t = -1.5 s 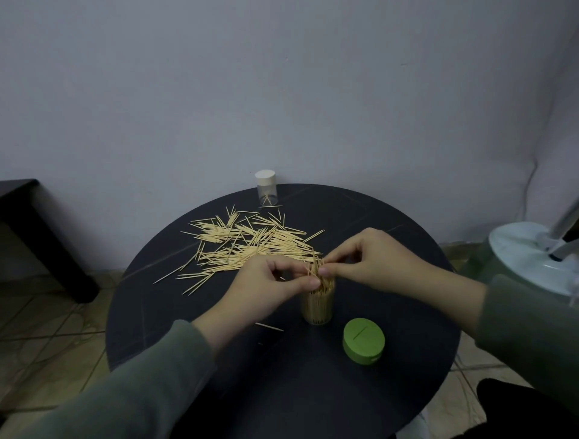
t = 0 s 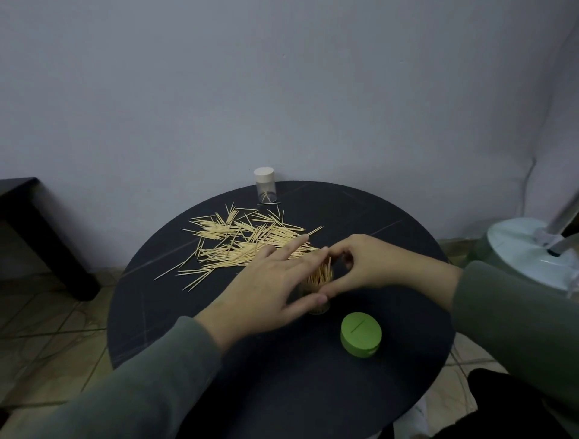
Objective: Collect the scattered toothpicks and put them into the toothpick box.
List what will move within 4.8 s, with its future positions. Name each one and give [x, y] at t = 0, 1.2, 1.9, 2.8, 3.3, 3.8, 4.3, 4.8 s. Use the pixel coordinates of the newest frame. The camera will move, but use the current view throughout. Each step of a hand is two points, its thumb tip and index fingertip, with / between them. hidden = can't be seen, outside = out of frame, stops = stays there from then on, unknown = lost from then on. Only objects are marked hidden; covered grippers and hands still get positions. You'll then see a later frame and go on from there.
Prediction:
left hand: [325, 291]/[324, 244] [323, 293]/[327, 262] [290, 284]/[288, 279] [271, 266]/[276, 255] [273, 254]/[272, 252] [270, 251]/[272, 245] [277, 242]/[277, 242] [312, 238]/[315, 241]
right hand: [316, 289]/[315, 269] [316, 292]/[309, 261] [344, 278]/[315, 265] [290, 252]/[286, 240] [295, 248]/[296, 248] [304, 238]/[302, 234] [311, 225]/[311, 220] [312, 222]/[305, 212]

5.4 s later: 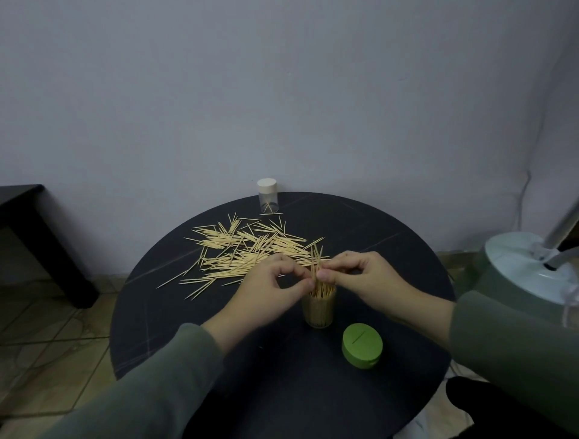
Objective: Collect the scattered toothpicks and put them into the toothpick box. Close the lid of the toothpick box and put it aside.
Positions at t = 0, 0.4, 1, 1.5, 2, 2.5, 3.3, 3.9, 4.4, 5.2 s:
clear toothpick box full of toothpicks: [318, 306] [318, 306] [318, 306] [318, 306] [318, 306] [318, 306] [318, 306] [318, 306] [324, 302] [333, 297]
green round lid: [362, 345] [362, 345] [362, 345] [362, 345] [362, 345] [362, 345] [362, 345] [362, 345] [362, 345] [337, 272]
left hand: [314, 281]/[316, 277] [321, 269]/[323, 245] [334, 271]/[334, 266] [334, 303]/[335, 247] [336, 301]/[337, 254] [343, 306]/[339, 263] [316, 299]/[316, 280] [325, 308]/[329, 268] [333, 312]/[338, 283] [343, 288]/[334, 258]
right hand: [318, 276]/[312, 265] [320, 278]/[312, 270] [317, 310]/[312, 284] [322, 302]/[310, 269] [320, 303]/[316, 279] [323, 302]/[316, 277] [323, 306]/[310, 272] [325, 306]/[311, 271] [327, 303]/[312, 273] [336, 288]/[328, 264]

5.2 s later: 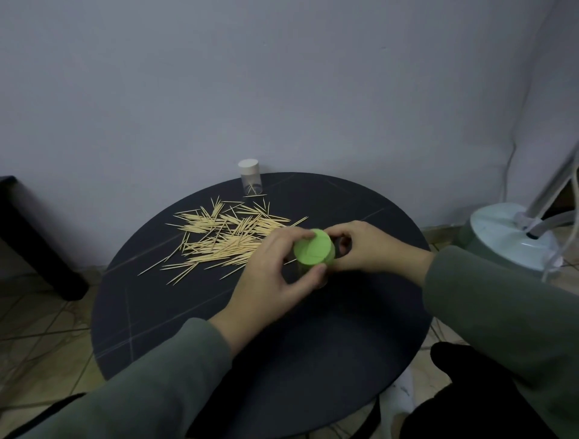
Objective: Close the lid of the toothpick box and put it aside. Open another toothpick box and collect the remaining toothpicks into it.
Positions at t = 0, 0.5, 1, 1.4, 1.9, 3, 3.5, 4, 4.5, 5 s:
clear toothpick box full of toothpicks: [315, 274] [314, 271] [309, 259] [290, 190] [287, 195] hidden [288, 193] stops
green round lid: [314, 248] [313, 244] [311, 231] [290, 168] [286, 176] stops
nearly empty clear toothpick box: [252, 184] [252, 184] [252, 184] [252, 184] [250, 180] [246, 220] [264, 262] [276, 283] stops
white round lid: [249, 167] [249, 167] [249, 167] [249, 167] [248, 166] [260, 196] [295, 233] [315, 278] [321, 280] [321, 280]
pile of loose toothpicks: [231, 234] [231, 234] [231, 234] [231, 234] [231, 234] [231, 234] [231, 234] [231, 234] [231, 234] [257, 232]
left hand: [321, 264]/[311, 235] [320, 259]/[315, 232] [310, 239]/[306, 214] [258, 182]/[247, 174] [260, 179]/[234, 167] [267, 216]/[258, 203] [270, 262]/[264, 227] [280, 302]/[285, 252] [257, 221]/[255, 215] [261, 195]/[255, 190]
right hand: [317, 265]/[308, 241] [316, 268]/[308, 244] [308, 254]/[307, 234] [281, 179]/[293, 172] [280, 186]/[294, 177] [243, 188]/[249, 200] [277, 240]/[281, 234] [313, 305]/[299, 274] [288, 226]/[280, 218] [274, 207]/[280, 206]

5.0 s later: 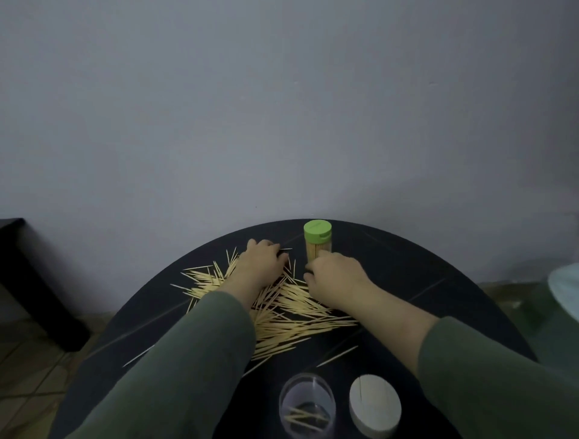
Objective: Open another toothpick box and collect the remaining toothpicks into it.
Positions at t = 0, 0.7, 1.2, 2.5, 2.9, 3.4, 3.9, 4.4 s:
pile of loose toothpicks: [280, 309] [250, 314] [250, 316] [234, 331] [232, 336] [227, 329] [228, 331] [234, 354]
left hand: [286, 251]/[279, 243] [237, 257]/[227, 248] [244, 257]/[243, 259] [198, 292]/[208, 277] [173, 283]/[184, 267] [142, 295]/[162, 271] [172, 297]/[182, 293] [202, 306]/[209, 301]
right hand: [303, 272]/[309, 267] [270, 274]/[270, 275] [255, 280]/[261, 275] [235, 301]/[235, 286] [235, 294]/[234, 282] [220, 273]/[218, 265] [233, 281]/[232, 282] [262, 305]/[258, 304]

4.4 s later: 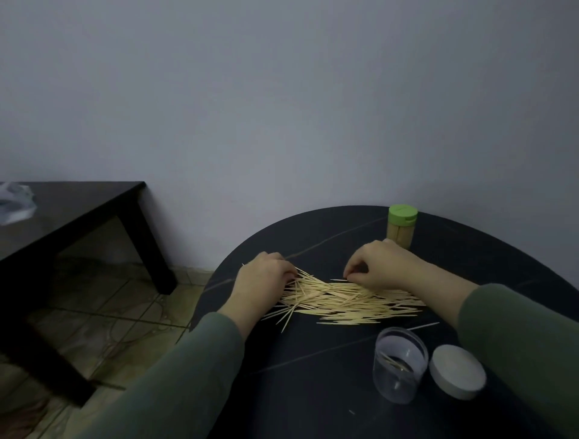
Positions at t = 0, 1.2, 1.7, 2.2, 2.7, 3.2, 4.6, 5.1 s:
pile of loose toothpicks: [342, 300] [372, 311] [377, 308] [389, 311] [396, 308] [408, 315] [411, 327] [403, 342]
left hand: [293, 267]/[297, 265] [307, 274]/[319, 264] [320, 269]/[321, 263] [331, 283]/[335, 275] [336, 284]/[357, 270] [356, 292]/[358, 278] [349, 274]/[352, 268] [339, 289]/[343, 282]
right hand: [345, 275]/[340, 274] [389, 265]/[373, 258] [375, 257]/[385, 258] [394, 272]/[387, 270] [393, 260]/[409, 259] [386, 278]/[381, 273] [399, 287]/[394, 282] [405, 301]/[400, 295]

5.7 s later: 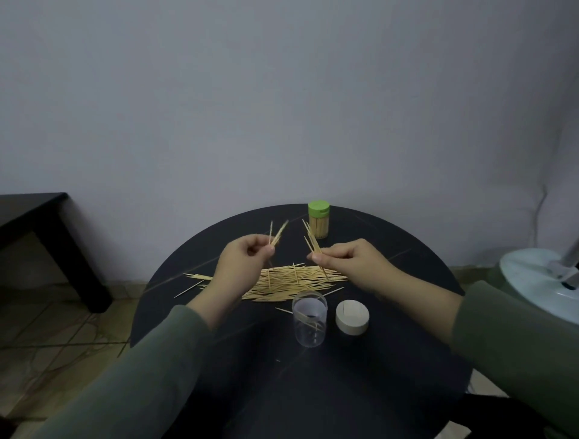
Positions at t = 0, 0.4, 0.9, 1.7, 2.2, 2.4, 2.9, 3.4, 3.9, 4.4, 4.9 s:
small bunch of toothpicks: [274, 240] [297, 254] [299, 273] [300, 302] [303, 321] stops
small bunch of toothpicks: [314, 244] [319, 253] [313, 267] [304, 286] [307, 323] stops
small bunch of toothpicks: hidden hidden hidden hidden hidden hidden hidden hidden hidden [306, 258] [310, 234]
left hand: [272, 245]/[278, 240] [299, 261]/[303, 255] [306, 285]/[309, 282] [303, 286]/[306, 281] [302, 292]/[305, 289] [284, 273]/[291, 270] [287, 292]/[285, 289] [282, 285]/[283, 279] [283, 279]/[281, 279] [282, 273]/[281, 270] [280, 261]/[281, 263]
right hand: [312, 256]/[305, 255] [317, 268]/[305, 268] [311, 284]/[304, 282] [303, 294]/[298, 290] [305, 290]/[300, 285] [320, 275]/[311, 267] [306, 283]/[305, 279] [306, 276]/[298, 265] [308, 270]/[303, 262] [312, 255]/[309, 252] [311, 239]/[305, 237]

